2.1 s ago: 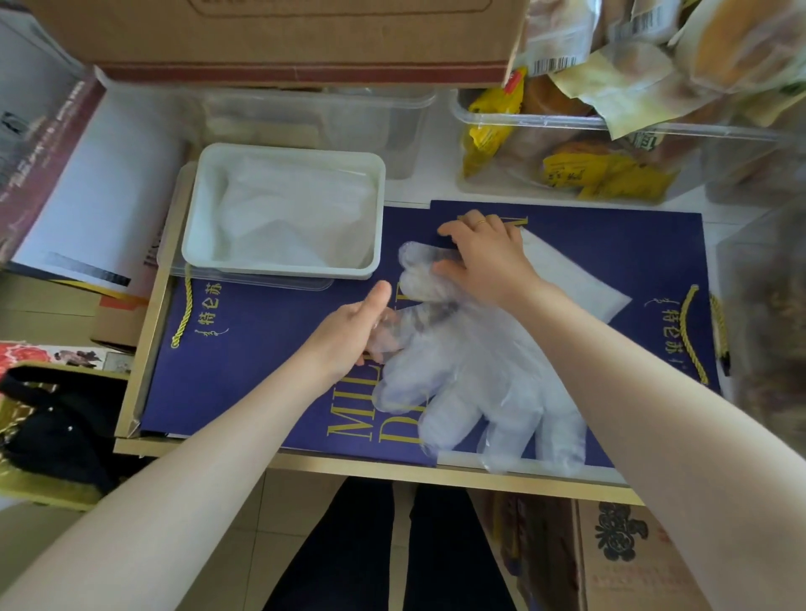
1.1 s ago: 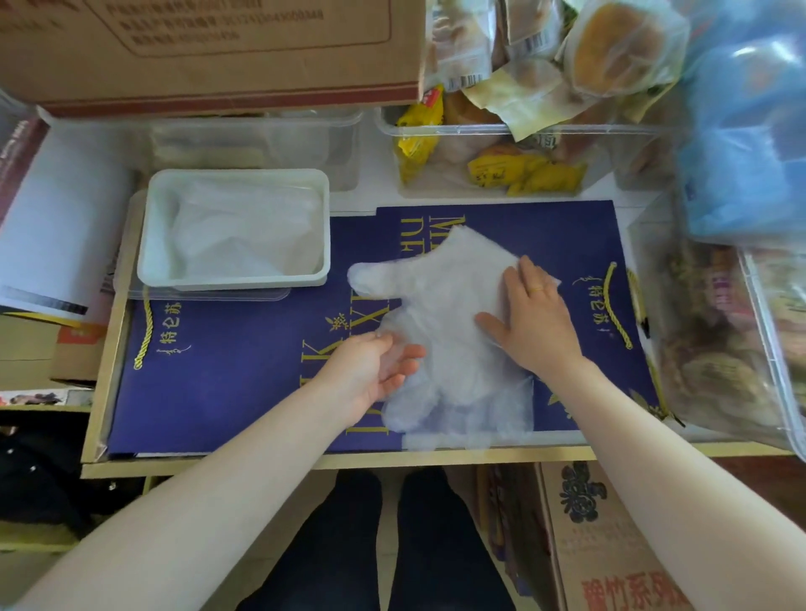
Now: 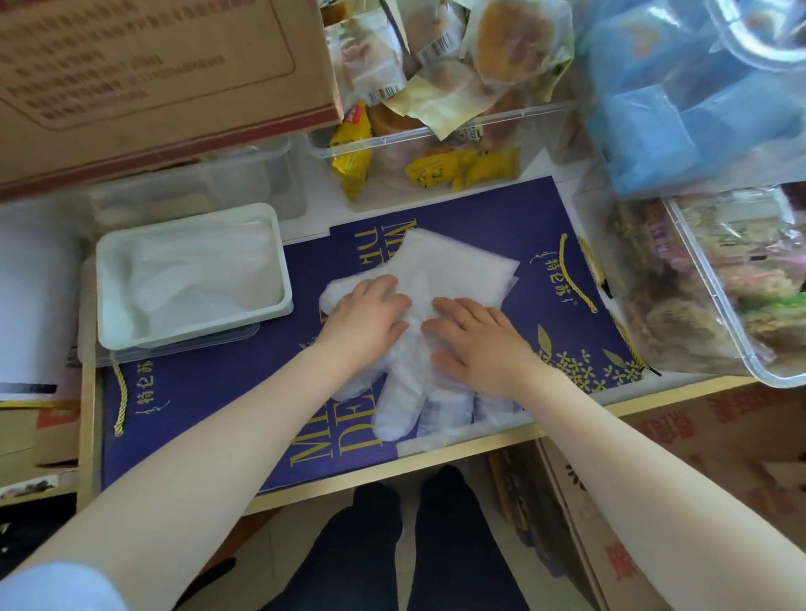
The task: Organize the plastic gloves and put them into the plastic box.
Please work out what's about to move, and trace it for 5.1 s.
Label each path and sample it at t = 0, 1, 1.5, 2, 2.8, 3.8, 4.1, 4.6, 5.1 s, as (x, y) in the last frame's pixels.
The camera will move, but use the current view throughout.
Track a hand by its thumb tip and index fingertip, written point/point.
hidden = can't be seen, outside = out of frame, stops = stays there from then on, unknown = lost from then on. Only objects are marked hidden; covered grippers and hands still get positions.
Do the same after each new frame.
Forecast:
stack of clear plastic gloves: (426, 325) (439, 324) (443, 295) (383, 279) (363, 304) (270, 345) (215, 319) (188, 292) (198, 288)
left hand: (406, 320)/(406, 302) (409, 317)/(408, 277) (403, 293)/(405, 278) (342, 299)/(331, 266) (286, 314)/(311, 301) (242, 287)/(235, 245) (203, 308)/(193, 283) (135, 276)/(120, 269) (165, 314)/(182, 314)
right hand: (432, 349)/(425, 322) (447, 305)/(458, 288) (475, 250)/(467, 263) (426, 272)/(418, 276) (410, 269)/(414, 273) (244, 293)/(257, 301) (185, 292)/(213, 285) (175, 215)/(178, 220) (195, 232)/(186, 225)

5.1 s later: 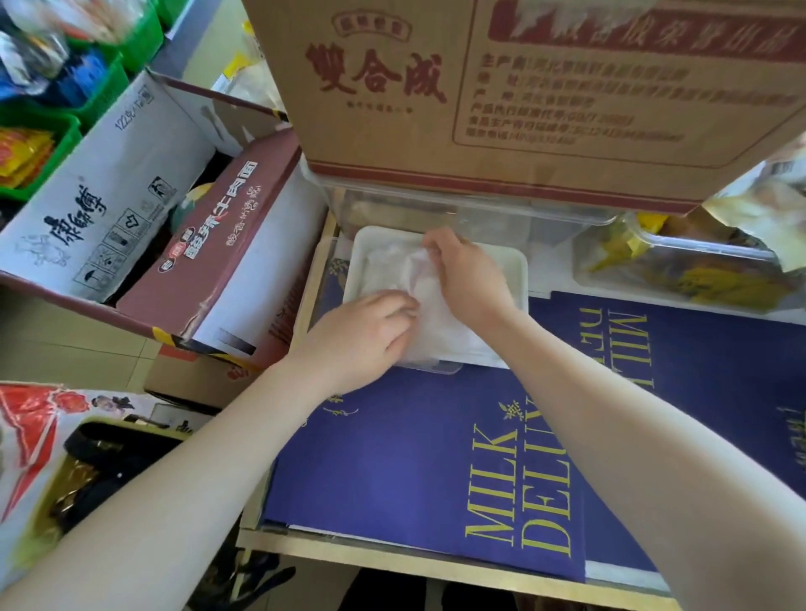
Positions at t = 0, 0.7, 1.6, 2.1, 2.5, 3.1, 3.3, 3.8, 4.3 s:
stack of clear plastic gloves: (428, 309) (463, 293) (719, 543) (635, 491) (609, 444) (693, 511) (660, 482) (652, 482) (727, 514)
white rectangular plastic box: (436, 300) (435, 296) (568, 401) (561, 399) (555, 390) (565, 392) (562, 388) (561, 386) (573, 392)
clear plastic lid: (397, 353) (397, 353) (397, 353) (397, 353) (409, 357) (418, 367) (415, 354) (460, 386) (665, 526)
left hand: (407, 329)/(403, 329) (406, 307)/(423, 242) (530, 445)/(500, 439) (381, 385)/(384, 352) (364, 374)/(379, 364) (411, 364)/(415, 313) (410, 362)/(399, 323) (396, 321)/(403, 314) (556, 460)/(564, 466)
right hand: (444, 254)/(431, 242) (487, 393)/(475, 357) (584, 449)/(621, 434) (501, 439)/(491, 408) (521, 410)/(514, 412) (551, 413)/(546, 403) (521, 421)/(526, 407) (544, 423)/(544, 434) (681, 377)/(628, 376)

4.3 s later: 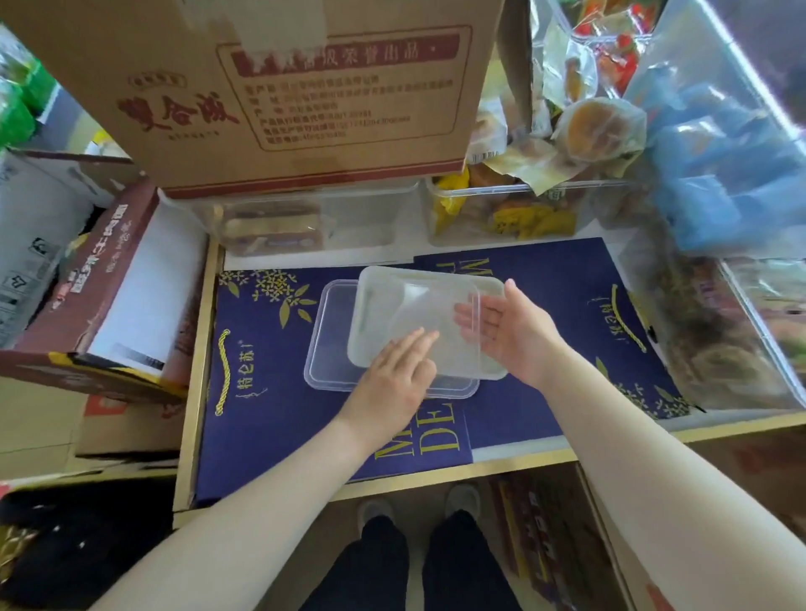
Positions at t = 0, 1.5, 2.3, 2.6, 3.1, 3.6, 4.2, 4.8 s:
stack of clear plastic gloves: (428, 317) (428, 317) (428, 317) (397, 326) (392, 322) (373, 281) (342, 279) (312, 287)
white rectangular plastic box: (428, 321) (430, 345) (417, 356) (404, 346) (399, 333) (386, 295) (363, 292) (334, 298)
clear plastic lid: (393, 339) (428, 321) (410, 338) (399, 331) (393, 319) (375, 281) (344, 275) (313, 287)
left hand: (419, 372)/(424, 374) (369, 273)/(362, 288) (384, 261)/(372, 268) (358, 257)/(347, 269) (341, 320)/(341, 328) (330, 302)/(334, 302) (313, 307)/(319, 316) (278, 324)/(285, 324)
right hand: (494, 287)/(465, 299) (451, 264)/(469, 298) (406, 264)/(434, 298) (472, 268)/(455, 301) (461, 256)/(449, 296) (443, 277)/(438, 308) (405, 314)/(376, 296) (393, 298)/(398, 294)

